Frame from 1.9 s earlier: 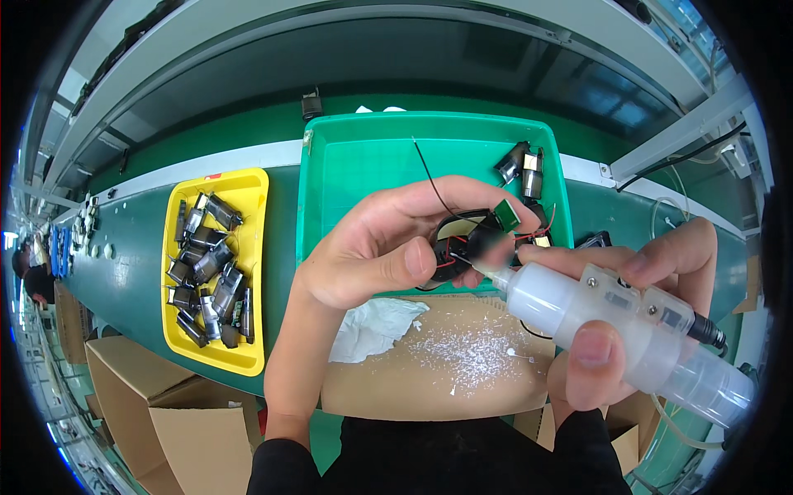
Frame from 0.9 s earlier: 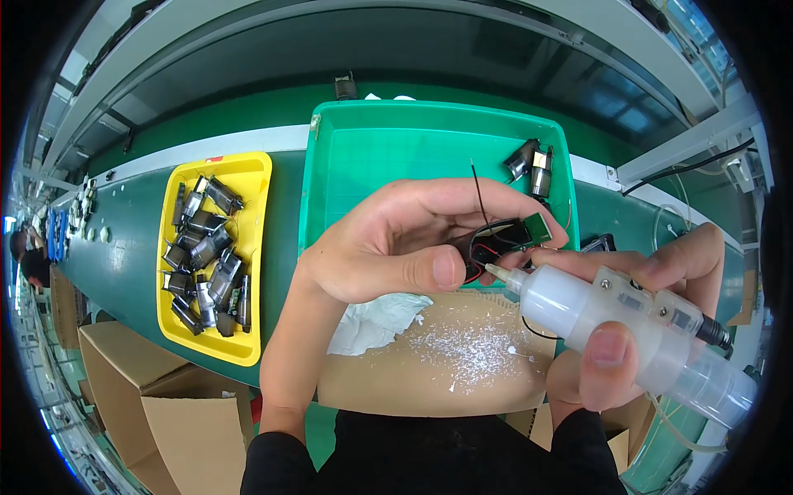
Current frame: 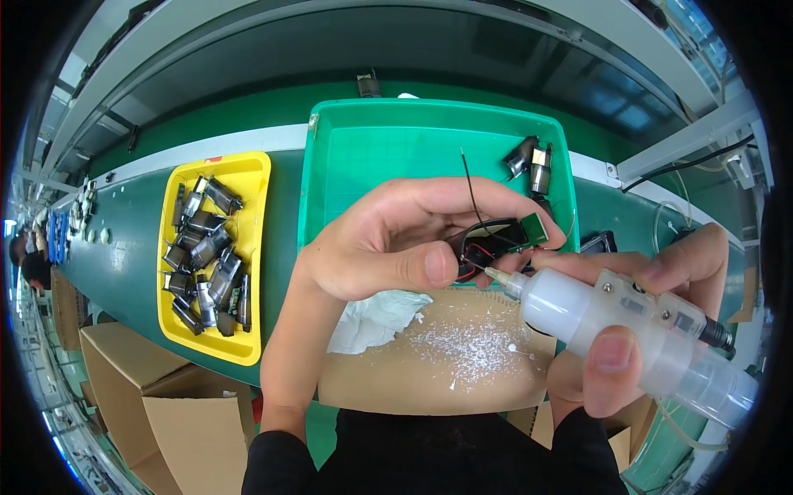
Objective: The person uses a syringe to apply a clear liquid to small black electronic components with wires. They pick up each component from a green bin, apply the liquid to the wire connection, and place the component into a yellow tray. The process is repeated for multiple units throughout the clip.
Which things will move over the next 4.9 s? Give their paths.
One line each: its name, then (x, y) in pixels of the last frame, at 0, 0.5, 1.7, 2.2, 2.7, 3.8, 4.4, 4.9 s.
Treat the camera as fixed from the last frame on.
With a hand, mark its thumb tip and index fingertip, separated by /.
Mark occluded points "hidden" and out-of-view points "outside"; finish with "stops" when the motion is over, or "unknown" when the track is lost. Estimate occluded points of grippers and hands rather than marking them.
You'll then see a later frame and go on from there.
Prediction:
white glue syringe dispenser: (628, 340) (630, 346) (691, 295) (731, 289) (682, 304) (640, 316) (637, 313) (639, 327)
black wired electronic component: (487, 247) (490, 250) (210, 249) hidden hidden hidden hidden hidden
black wired electronic component: (368, 85) (368, 85) (368, 85) (434, 54) (521, 158) (492, 207) (490, 207) (494, 214)
left hand: (451, 263)/(524, 214) (455, 264)/(522, 218) (203, 214)/(191, 189) (430, 84)/(412, 65) (434, 102)/(494, 113) (486, 219)/(525, 180) (486, 224)/(525, 181) (483, 225)/(526, 185)
right hand: (613, 324)/(654, 262) (606, 336)/(651, 269) (723, 252)/(708, 235) (743, 258)/(727, 233) (699, 291)/(694, 233) (589, 324)/(651, 247) (583, 330)/(654, 253) (568, 323)/(655, 267)

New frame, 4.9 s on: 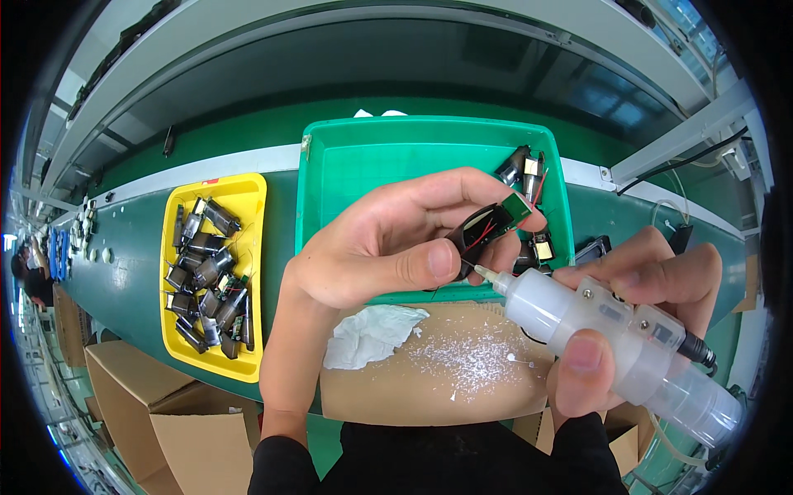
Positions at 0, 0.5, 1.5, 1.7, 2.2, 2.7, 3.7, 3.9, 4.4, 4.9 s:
white glue syringe dispenser: (617, 346) (620, 347) (622, 350) (638, 358) (688, 318) (716, 276) (678, 278) (684, 282) (646, 307) (624, 328)
black wired electronic component: (477, 235) (481, 234) (475, 237) (458, 222) (194, 292) hidden hidden hidden hidden hidden
black wired electronic component: (513, 165) (513, 165) (513, 165) (513, 165) (513, 165) (516, 162) (460, 167) (443, 141) (453, 197) (450, 236)
left hand: (457, 255)/(509, 204) (457, 258)/(518, 209) (441, 264)/(509, 209) (443, 215)/(495, 178) (203, 257)/(190, 232) (505, 175)/(498, 147) (439, 164)/(448, 120) (410, 142)/(457, 127) (422, 160)/(486, 143) (426, 236)/(499, 186)
right hand: (539, 347)/(638, 282) (575, 345)/(641, 276) (589, 355)/(643, 274) (619, 360)/(654, 276) (660, 274)/(672, 237) (709, 227)/(709, 209) (653, 229)/(665, 200) (662, 239)/(677, 209) (632, 286)/(650, 230) (591, 314)/(631, 249)

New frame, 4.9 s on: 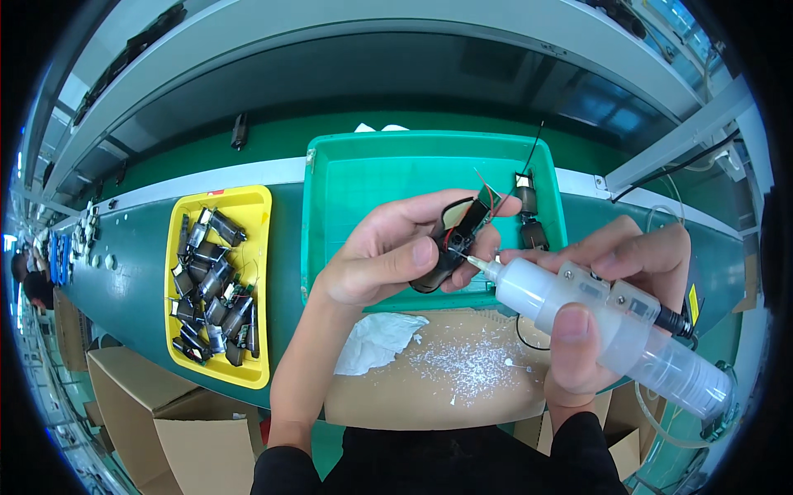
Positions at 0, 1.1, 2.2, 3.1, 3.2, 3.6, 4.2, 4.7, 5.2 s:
white glue syringe dispenser: (607, 328) (592, 349) (595, 357) (688, 320) (701, 311) (708, 311) (690, 310) (645, 311) (614, 331)
black wired electronic component: (449, 247) (443, 260) (436, 267) (214, 267) hidden hidden hidden hidden hidden
black wired electronic component: (511, 263) (511, 263) (511, 263) (511, 263) (511, 263) (521, 256) (405, 178) (468, 230) (464, 254)
left hand: (427, 247)/(494, 200) (426, 303)/(492, 224) (423, 302)/(483, 226) (233, 273)/(226, 232) (229, 266)/(221, 229) (511, 262)/(514, 242) (415, 176)/(425, 138) (452, 219)/(500, 189) (441, 291)/(501, 223)
right hand: (572, 314)/(616, 256) (531, 342)/(604, 280) (540, 356)/(603, 281) (710, 301)/(703, 253) (716, 294)/(709, 248) (722, 288)/(714, 254) (707, 279)/(700, 250) (632, 293)/(647, 252) (558, 332)/(610, 270)

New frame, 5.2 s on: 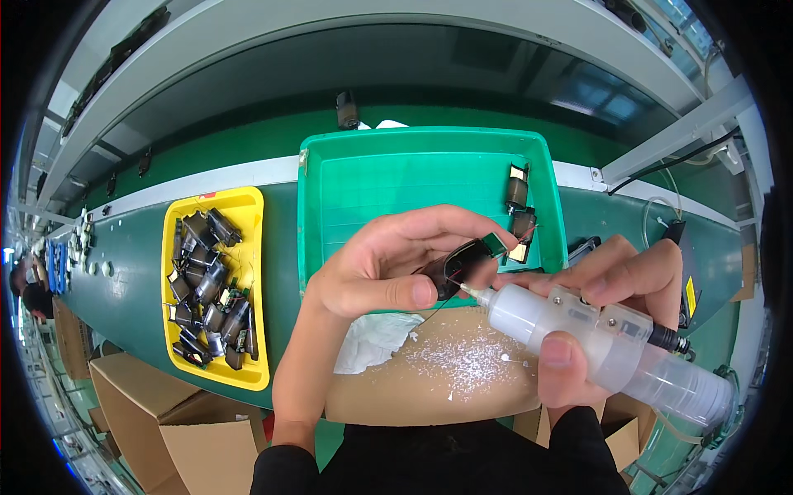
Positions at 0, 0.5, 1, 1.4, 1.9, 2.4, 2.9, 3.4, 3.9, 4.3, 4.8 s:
white glue syringe dispenser: (605, 349) (597, 350) (595, 352) (592, 351) (601, 355) (606, 353) (638, 363) (694, 316) (701, 309) (664, 353) (613, 369)
black wired electronic component: (454, 267) (449, 273) (441, 275) (441, 277) (441, 280) (441, 278) (307, 269) hidden hidden hidden hidden
black wired electronic component: (347, 109) (347, 109) (347, 109) (347, 109) (347, 109) (347, 109) (347, 109) (347, 109) (455, 63) (607, 308) (466, 294)
right hand: (546, 354)/(604, 282) (528, 357)/(597, 285) (538, 360)/(599, 286) (535, 360)/(596, 285) (551, 366)/(608, 283) (562, 360)/(607, 282) (650, 367)/(664, 291) (714, 303)/(706, 261) (719, 295)/(714, 260) (657, 352)/(670, 285) (567, 383)/(622, 298)

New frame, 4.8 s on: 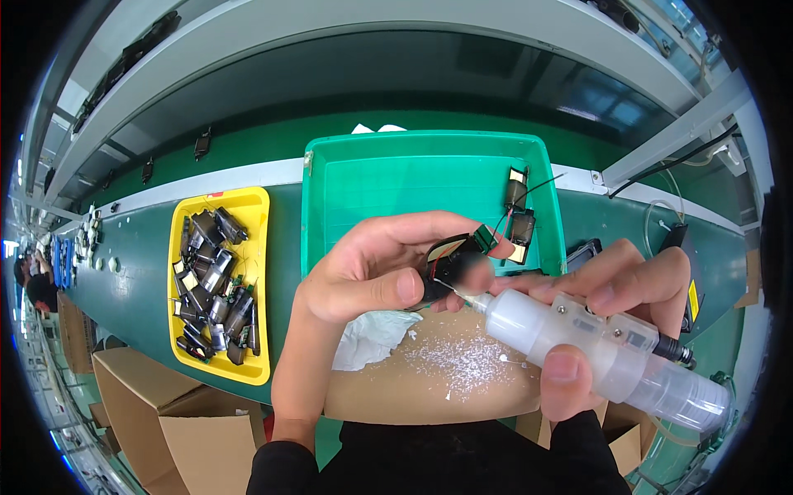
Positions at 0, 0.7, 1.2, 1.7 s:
white glue syringe dispenser: (600, 355) (585, 353) (582, 367) (584, 373)
black wired electronic component: (444, 269) (438, 270) (435, 280) (433, 284)
left hand: (414, 284)/(473, 233) (422, 309)/(473, 230) (414, 326)/(477, 245) (416, 336)/(477, 247)
right hand: (550, 365)/(610, 287) (519, 361)/(592, 291) (510, 383)/(592, 306) (518, 382)/(597, 308)

